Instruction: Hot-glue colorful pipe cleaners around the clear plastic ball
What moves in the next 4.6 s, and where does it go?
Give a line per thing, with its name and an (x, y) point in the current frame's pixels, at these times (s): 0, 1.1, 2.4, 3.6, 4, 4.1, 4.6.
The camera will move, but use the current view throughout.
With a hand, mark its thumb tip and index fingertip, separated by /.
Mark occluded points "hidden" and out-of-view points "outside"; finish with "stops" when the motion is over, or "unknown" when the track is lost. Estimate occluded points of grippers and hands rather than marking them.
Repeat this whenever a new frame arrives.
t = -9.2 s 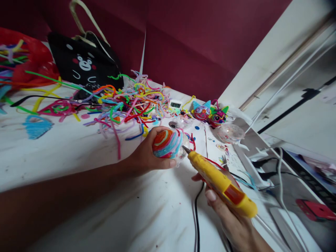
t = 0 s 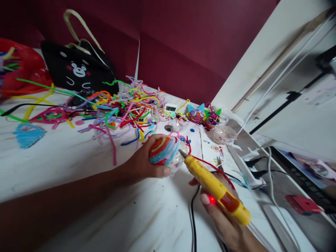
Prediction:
clear plastic ball wrapped in colorful pipe cleaners: (166, 153) (167, 154) (167, 154) (166, 149) (166, 148) (160, 140) (159, 138)
yellow hot glue gun: (215, 188) (217, 185) hidden (210, 199) (214, 172) (215, 166) (169, 193)
left hand: (173, 174)/(168, 141) (174, 173)/(170, 143) (174, 176)/(169, 143) (172, 168)/(168, 140) (172, 164)/(167, 138) (169, 153)/(161, 132) (166, 149)/(157, 127)

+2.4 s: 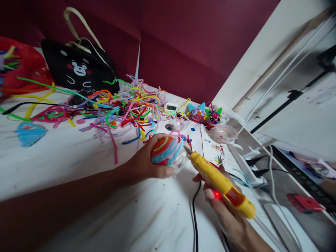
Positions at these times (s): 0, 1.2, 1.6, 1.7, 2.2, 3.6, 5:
clear plastic ball wrapped in colorful pipe cleaners: (168, 153) (167, 148) (167, 146) (161, 138) (160, 136) (166, 145) (167, 148)
yellow hot glue gun: hidden (212, 197) (215, 170) (216, 164) (170, 192) stops
long red pipe cleaner: (214, 166) (214, 166) (214, 166) (214, 166) (214, 166) (217, 189) (211, 201)
left hand: (175, 174)/(171, 141) (173, 166)/(169, 139) (173, 162)/(168, 137) (170, 152)/(162, 131) (167, 148)/(158, 126) (172, 160)/(168, 137) (175, 162)/(171, 139)

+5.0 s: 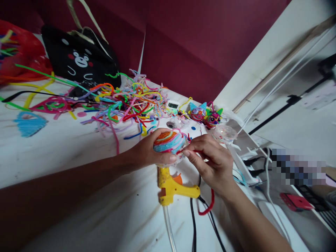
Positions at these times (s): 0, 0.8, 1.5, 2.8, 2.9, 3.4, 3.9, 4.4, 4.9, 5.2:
clear plastic ball wrapped in colorful pipe cleaners: (170, 144) (169, 145) (170, 145) (171, 152) (171, 152) (171, 154) (174, 154) stops
long red pipe cleaner: (213, 196) (214, 198) (217, 188) (227, 193) (228, 194) (234, 193) (236, 188) (230, 181) (221, 177) (218, 175)
left hand: (179, 158)/(174, 136) (177, 160)/(172, 136) (175, 161)/(172, 133) (174, 172)/(176, 138) (174, 174)/(176, 140) (170, 177)/(178, 142) (170, 175)/(179, 142) (171, 168)/(176, 143) (173, 168)/(176, 141) (170, 164)/(176, 137)
right hand: (184, 153)/(183, 154) (184, 157)/(181, 156) (188, 150)/(191, 153) (189, 158)/(193, 158) (189, 158)/(193, 159) (189, 166)/(198, 158) (192, 166)/(199, 158) (197, 163)/(201, 156) (193, 161)/(197, 155) (196, 163)/(197, 155)

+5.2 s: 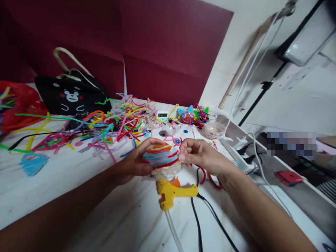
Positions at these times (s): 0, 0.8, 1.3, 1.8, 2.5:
clear plastic ball wrapped in colorful pipe cleaners: (161, 160) (166, 151) (164, 150) (161, 155) (149, 140)
long red pipe cleaner: (202, 170) (197, 170) (202, 185) (200, 187) (173, 148)
left hand: (155, 170)/(163, 145) (153, 155)/(158, 137) (163, 165)/(159, 140) (166, 169)/(163, 142) (154, 147)/(148, 128)
right hand: (177, 164)/(182, 156) (176, 154)/(172, 138) (168, 159)/(174, 136) (166, 165)/(172, 139) (187, 149)/(185, 151)

